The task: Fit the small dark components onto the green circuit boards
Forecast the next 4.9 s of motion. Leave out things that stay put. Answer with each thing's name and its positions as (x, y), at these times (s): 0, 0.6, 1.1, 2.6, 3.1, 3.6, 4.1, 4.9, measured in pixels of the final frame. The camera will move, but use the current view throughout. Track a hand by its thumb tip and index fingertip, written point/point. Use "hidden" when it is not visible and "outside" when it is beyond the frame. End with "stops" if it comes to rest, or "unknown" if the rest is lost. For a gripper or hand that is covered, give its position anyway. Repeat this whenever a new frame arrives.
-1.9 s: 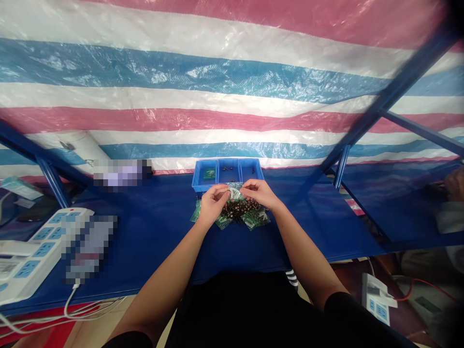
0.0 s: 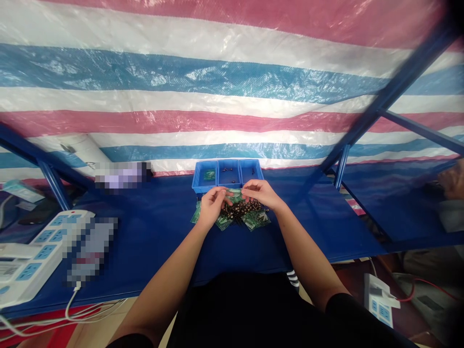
left hand: (225, 191)/(227, 190) (230, 195)/(227, 190) (229, 194)/(227, 188) (229, 195)/(228, 194) (226, 193)/(230, 194) (232, 198)/(229, 195) (231, 197)/(229, 192) (224, 190)/(222, 189)

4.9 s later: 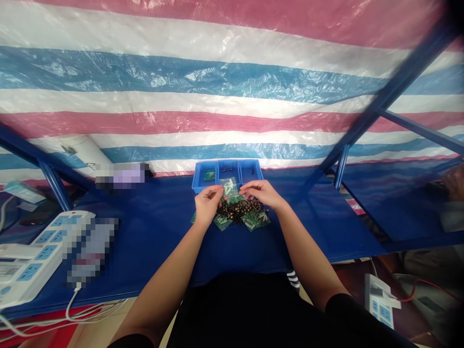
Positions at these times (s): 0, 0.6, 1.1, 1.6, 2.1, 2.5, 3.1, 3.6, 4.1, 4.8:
green circuit board in clear bag: (230, 189) (207, 182) (207, 178) stops
left hand: (223, 190)/(222, 189) (209, 185)/(212, 184) (226, 197)/(229, 194) (227, 198)/(230, 194) (227, 198)/(230, 194) (229, 200)/(232, 195) (234, 202)/(237, 198) stops
right hand: (246, 190)/(240, 190) (246, 192)/(242, 192) (245, 201)/(243, 203) (245, 203)/(246, 204) (242, 198)/(247, 201) (241, 192)/(242, 194) (235, 202)/(239, 200) (236, 201)/(235, 198) stops

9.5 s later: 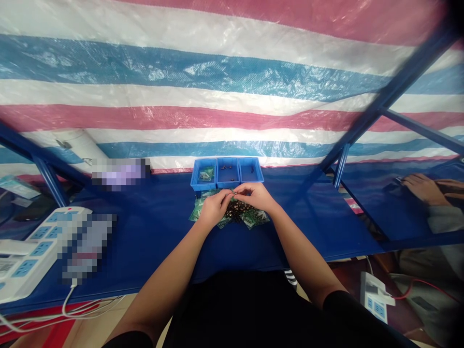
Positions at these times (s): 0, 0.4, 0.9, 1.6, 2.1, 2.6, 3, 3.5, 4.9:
small dark component: (233, 193) (233, 193) (233, 194) (232, 193) (232, 193) (232, 192) (233, 192) (248, 177) (234, 159)
right hand: (236, 197)/(234, 193) (236, 197)/(233, 194) (236, 197)/(233, 192) (236, 196)/(233, 192) (237, 195)/(233, 192) (236, 196)/(233, 192) (236, 197)/(233, 192) (251, 175)/(256, 163) (237, 162)/(234, 160)

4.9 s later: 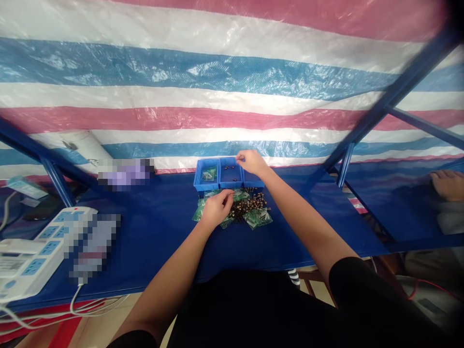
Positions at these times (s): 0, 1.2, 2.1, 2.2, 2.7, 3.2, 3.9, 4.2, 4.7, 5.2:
small dark component: hidden (251, 191) (236, 193) stops
right hand: (239, 162)/(237, 161) (254, 191)/(253, 193) (238, 195)/(236, 193) stops

